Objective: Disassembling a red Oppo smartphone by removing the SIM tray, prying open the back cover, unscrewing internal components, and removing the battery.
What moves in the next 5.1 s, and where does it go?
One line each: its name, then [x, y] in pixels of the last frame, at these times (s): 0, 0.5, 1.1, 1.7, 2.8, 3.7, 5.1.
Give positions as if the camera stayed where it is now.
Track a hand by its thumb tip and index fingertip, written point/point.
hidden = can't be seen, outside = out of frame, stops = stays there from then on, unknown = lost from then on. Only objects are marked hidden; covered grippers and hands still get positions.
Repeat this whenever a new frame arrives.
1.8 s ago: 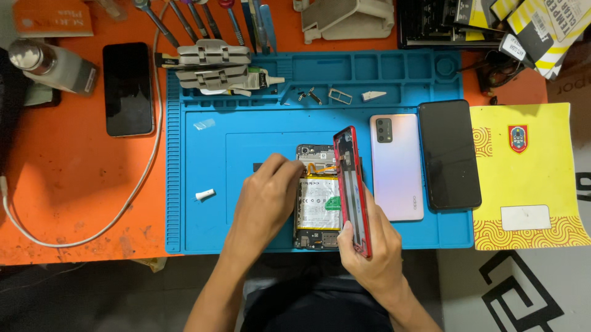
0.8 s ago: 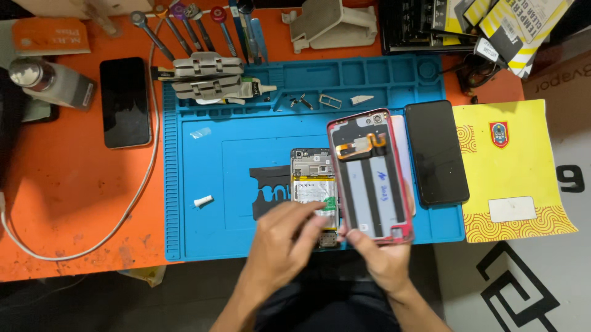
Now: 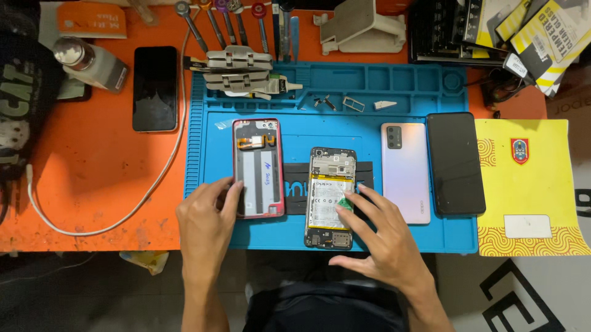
red phone back cover: [259, 168] [260, 168] [245, 159] [250, 156] stops
opened phone body with battery: [331, 198] [332, 197] [331, 195] [333, 193] [370, 255] [370, 255] [338, 205]
small white plastic piece: [220, 184] [215, 179] [278, 198] [280, 177] [300, 184] stops
silver precision screwdriver: [276, 30] [276, 30] [276, 30] [276, 30] hidden hidden [263, 193]
left hand: [240, 193]/[232, 184] [214, 190]/[207, 185] [275, 211]/[269, 200] [276, 189]/[276, 182] [329, 67]/[361, 43] [314, 125]/[329, 113] [262, 200]/[238, 185]
right hand: [329, 267]/[341, 215] [330, 258]/[345, 212] [330, 255]/[344, 210] [329, 258]/[342, 208] [350, 99]/[354, 79] [356, 132]/[356, 110] [316, 261]/[340, 214]

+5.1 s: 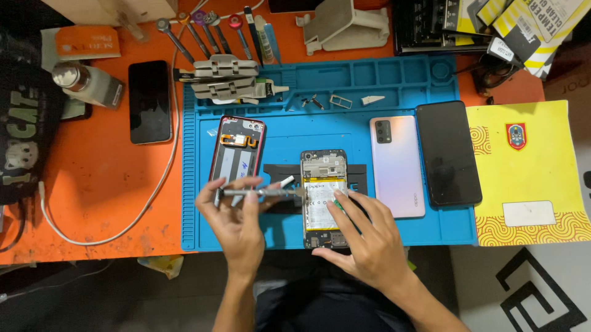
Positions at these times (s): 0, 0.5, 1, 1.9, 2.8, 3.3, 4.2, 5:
silver precision screwdriver: [259, 193] [270, 174] [267, 158] [292, 149] [295, 148] [296, 148] [276, 140] [263, 137]
left hand: [252, 199]/[227, 186] [272, 181]/[255, 161] [276, 165]/[258, 145] [304, 160]/[307, 119] [306, 159]/[300, 128] [304, 159]/[304, 129] [295, 139]/[254, 110] [285, 137]/[251, 108]
right hand: [311, 256]/[330, 209] [313, 257]/[325, 202] [316, 245]/[325, 202] [317, 241]/[326, 204] [314, 257]/[323, 206] [314, 256]/[323, 205] [328, 173]/[327, 165] [327, 187]/[327, 165]

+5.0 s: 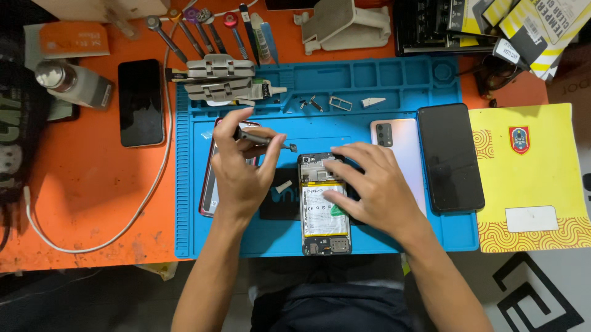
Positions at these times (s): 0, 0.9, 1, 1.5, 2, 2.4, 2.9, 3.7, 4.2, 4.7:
silver precision screwdriver: [260, 139] [286, 148] [287, 148] [293, 149] [299, 150] [304, 151] [306, 149] [299, 147] [299, 149] [299, 153]
left hand: [283, 142]/[247, 112] [308, 150]/[288, 126] [308, 151]/[288, 126] [330, 156]/[330, 135] [321, 157]/[323, 139] [321, 158]/[315, 131] [317, 167]/[319, 124] [303, 162]/[307, 124] [315, 162]/[310, 128] [309, 162]/[310, 126]

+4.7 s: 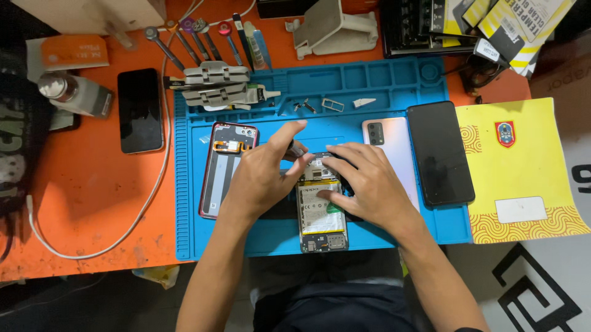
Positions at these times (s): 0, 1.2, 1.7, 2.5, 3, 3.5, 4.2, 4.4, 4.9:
silver precision screwdriver: [293, 153] [286, 142] [289, 144] [298, 146] [311, 142] [323, 138] stops
left hand: [303, 162]/[302, 127] [303, 147]/[280, 111] [311, 152]/[275, 113] [316, 153]/[294, 122] [330, 156]/[336, 121] [329, 147]/[332, 122] [336, 145]/[339, 121] [335, 150]/[347, 120] [326, 152]/[331, 111]
right hand: [321, 196]/[325, 166] [325, 188]/[327, 164] [334, 172]/[334, 170] [327, 194]/[334, 158] [329, 199]/[335, 161] [325, 199]/[336, 163] [323, 199]/[334, 161] [323, 200]/[338, 164] [322, 199]/[334, 159]

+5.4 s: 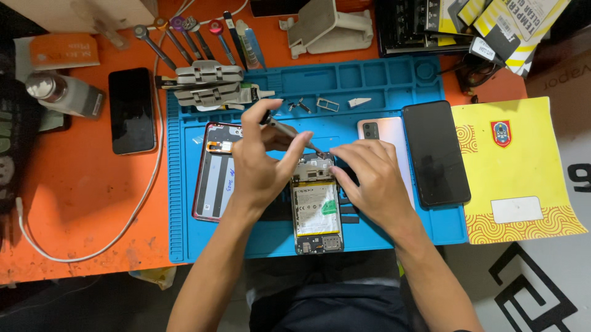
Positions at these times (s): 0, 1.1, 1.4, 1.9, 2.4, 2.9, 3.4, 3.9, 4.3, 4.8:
silver precision screwdriver: [290, 132] [292, 135] [301, 138] [302, 136] [311, 138] [320, 140] [314, 138] [308, 135] [303, 133] [296, 132]
left hand: [309, 138]/[281, 105] [313, 139]/[287, 112] [320, 141]/[300, 116] [320, 140]/[303, 117] [340, 151]/[350, 124] [332, 146]/[333, 110] [334, 144]/[342, 123] [330, 148]/[338, 114] [316, 137]/[302, 106] [314, 135]/[287, 106]
right hand: [334, 174]/[331, 156] [324, 184]/[334, 154] [322, 187]/[332, 158] [322, 189]/[333, 159] [320, 192]/[336, 164] [321, 192]/[334, 157] [319, 192]/[334, 153] [319, 192]/[334, 152] [339, 168]/[338, 156] [336, 170]/[337, 157]

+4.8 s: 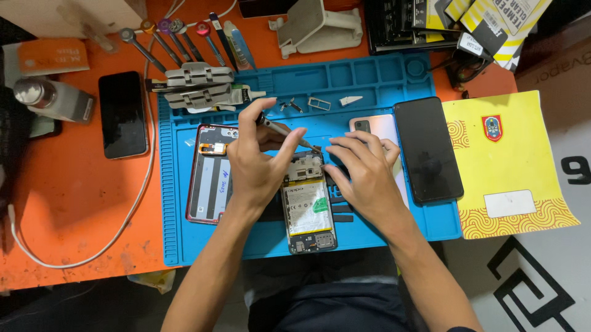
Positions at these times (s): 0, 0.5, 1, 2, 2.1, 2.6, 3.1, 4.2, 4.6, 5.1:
silver precision screwdriver: [285, 132] [283, 134] [287, 138] hidden hidden hidden hidden hidden [294, 148] [283, 144]
left hand: [303, 135]/[275, 106] [291, 135]/[265, 107] [302, 143]/[283, 111] [329, 175]/[357, 163] [326, 175]/[354, 165] [320, 165]/[339, 139] [324, 163]/[323, 145] [322, 169]/[332, 150] [315, 153]/[303, 130] [300, 141]/[275, 115]
right hand: [328, 169]/[329, 155] [329, 170]/[330, 158] [313, 191]/[325, 157] [319, 197]/[329, 169] [319, 198]/[328, 170] [312, 195]/[326, 163] [311, 194]/[324, 158] [311, 194]/[323, 156] [311, 193]/[322, 154] [325, 173]/[325, 171]

